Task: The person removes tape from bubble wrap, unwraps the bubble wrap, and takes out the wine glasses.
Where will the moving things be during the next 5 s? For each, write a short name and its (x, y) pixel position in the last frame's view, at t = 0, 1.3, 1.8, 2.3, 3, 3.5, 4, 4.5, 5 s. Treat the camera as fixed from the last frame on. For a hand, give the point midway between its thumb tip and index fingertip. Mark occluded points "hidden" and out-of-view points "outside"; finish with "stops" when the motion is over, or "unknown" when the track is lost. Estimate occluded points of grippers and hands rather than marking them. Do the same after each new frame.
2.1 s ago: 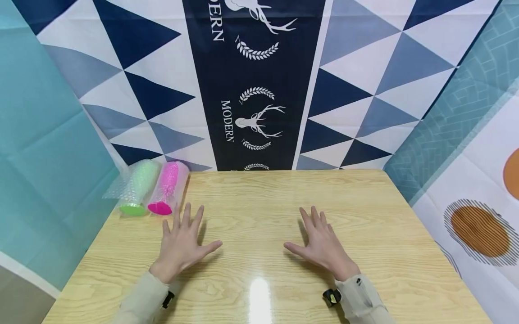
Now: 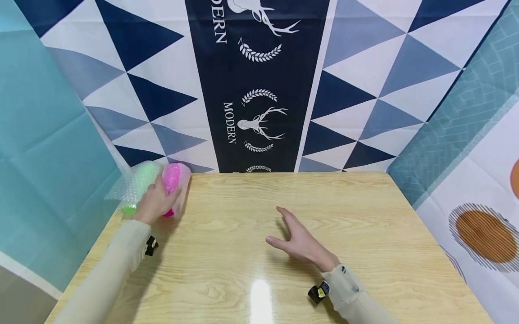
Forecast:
pink wine glass: (170, 186) (178, 194) (192, 202) (209, 208) (243, 215) (264, 223) (272, 228) (271, 229) (266, 234)
clear bubble wrap sheet: (177, 189) (181, 196) (195, 205) (213, 211) (247, 219) (267, 227) (274, 232) (274, 235) (268, 240)
left hand: (178, 180) (182, 197) (196, 205) (214, 209) (249, 217) (269, 226) (278, 232) (276, 223) (263, 213)
right hand: (281, 222) (283, 225) (284, 226) (284, 234) (289, 226) (289, 216) (291, 210) (289, 213) (284, 218)

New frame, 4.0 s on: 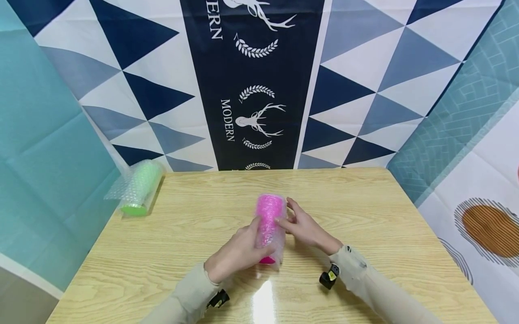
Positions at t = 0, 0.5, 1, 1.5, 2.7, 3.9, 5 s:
pink wine glass: (268, 224) (268, 225) (262, 230) (259, 235) stops
clear bubble wrap sheet: (272, 229) (271, 231) (266, 236) (263, 241) stops
left hand: (276, 229) (274, 220) (262, 211) (265, 210) (270, 215) (272, 210) (274, 215)
right hand: (290, 207) (288, 211) (283, 216) (278, 219) (277, 204) (277, 205) (282, 206)

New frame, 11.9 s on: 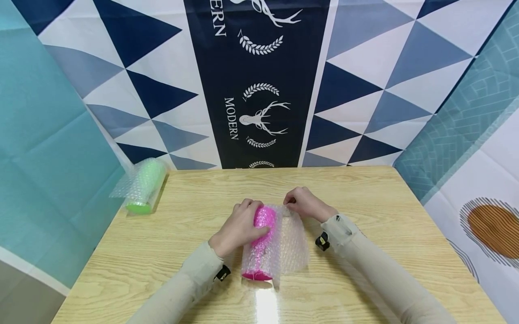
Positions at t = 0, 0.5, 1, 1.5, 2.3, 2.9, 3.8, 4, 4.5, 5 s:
left hand: (274, 216) (274, 216) (274, 216) (273, 216) (265, 216) (257, 218) (269, 215) (275, 219) (273, 224) (267, 220)

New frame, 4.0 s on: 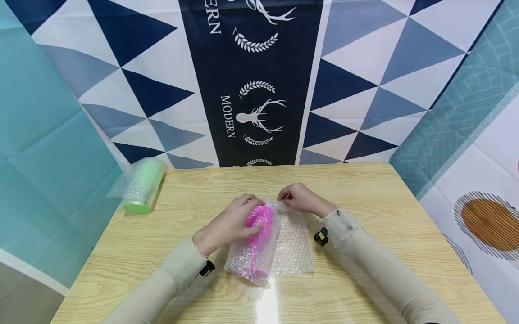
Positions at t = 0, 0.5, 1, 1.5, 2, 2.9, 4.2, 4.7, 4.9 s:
left hand: (272, 216) (270, 221) (265, 217) (262, 216) (257, 217) (253, 217) (244, 220) (240, 221) (239, 222)
right hand: (289, 202) (288, 201) (292, 197) (299, 204) (302, 205) (305, 204) (310, 203) stops

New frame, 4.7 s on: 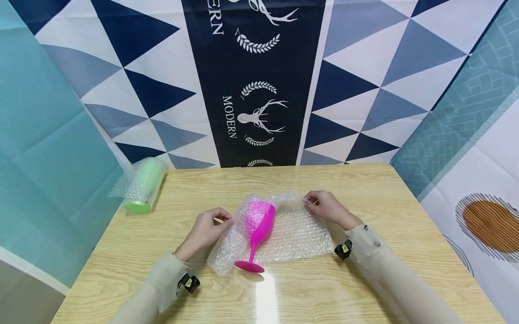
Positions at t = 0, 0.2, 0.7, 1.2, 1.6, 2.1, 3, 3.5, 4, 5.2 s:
left hand: (241, 221) (240, 222) (245, 211) (259, 209) (256, 210) (251, 212) (240, 210) (236, 211) (235, 212) (266, 199)
right hand: (313, 204) (313, 204) (311, 200) (310, 197) (310, 197) (314, 197) (316, 199) (318, 201) (317, 201) (303, 193)

